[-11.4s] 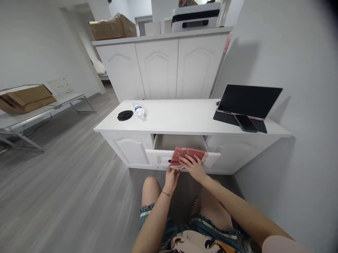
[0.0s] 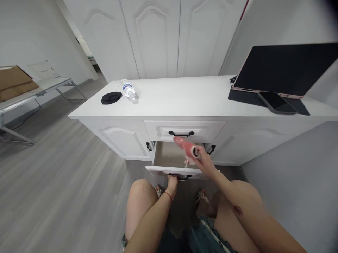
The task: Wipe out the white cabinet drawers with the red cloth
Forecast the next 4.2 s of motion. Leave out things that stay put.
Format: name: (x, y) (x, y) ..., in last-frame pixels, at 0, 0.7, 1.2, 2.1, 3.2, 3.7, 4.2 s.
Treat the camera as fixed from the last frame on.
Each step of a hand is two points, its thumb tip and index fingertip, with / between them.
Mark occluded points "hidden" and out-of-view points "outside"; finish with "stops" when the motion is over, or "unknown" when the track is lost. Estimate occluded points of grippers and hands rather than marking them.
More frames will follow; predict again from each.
red cloth: (187, 148) (193, 163) (169, 158) (186, 161) hidden hidden hidden
white drawer with black handle: (180, 167) (179, 160) (182, 162) hidden (181, 160) (180, 159) (180, 157)
left hand: (178, 175)/(174, 173) (178, 164)/(174, 165) (177, 159)/(177, 156) unknown
right hand: (193, 156)/(191, 150) (196, 171)/(190, 167) (166, 164)/(161, 162) (184, 170)/(177, 169) unknown

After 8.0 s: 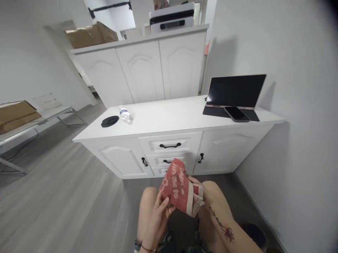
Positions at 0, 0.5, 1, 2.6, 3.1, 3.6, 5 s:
red cloth: (180, 188) (181, 224) (180, 252) (206, 187) (217, 187) hidden hidden
white drawer with black handle: (171, 143) (171, 143) (171, 143) (169, 142) (170, 144) (169, 155) (170, 169)
left hand: (168, 195)/(168, 186) (168, 220)/(161, 202) outside/(157, 227) (165, 145)/(164, 145) (166, 147)/(165, 149) (167, 163)/(165, 166) (166, 182)/(165, 182)

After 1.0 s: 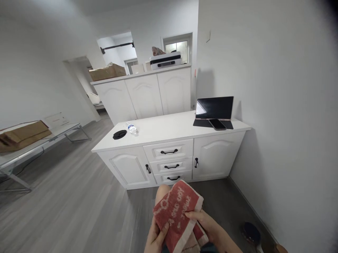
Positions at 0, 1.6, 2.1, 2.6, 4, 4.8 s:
red cloth: (179, 215) (197, 177) (204, 176) hidden hidden (169, 150)
white drawer with black handle: (169, 150) (169, 148) (170, 149) (169, 157) (170, 166) (169, 166)
left hand: (164, 220)/(163, 206) (166, 151)/(166, 151) (167, 152)/(166, 154) (168, 164)/(167, 166) (168, 177)/(168, 178) (168, 176)/(168, 178)
right hand: (186, 213)/(180, 207) (199, 171)/(197, 173) (204, 169)/(202, 171) unknown

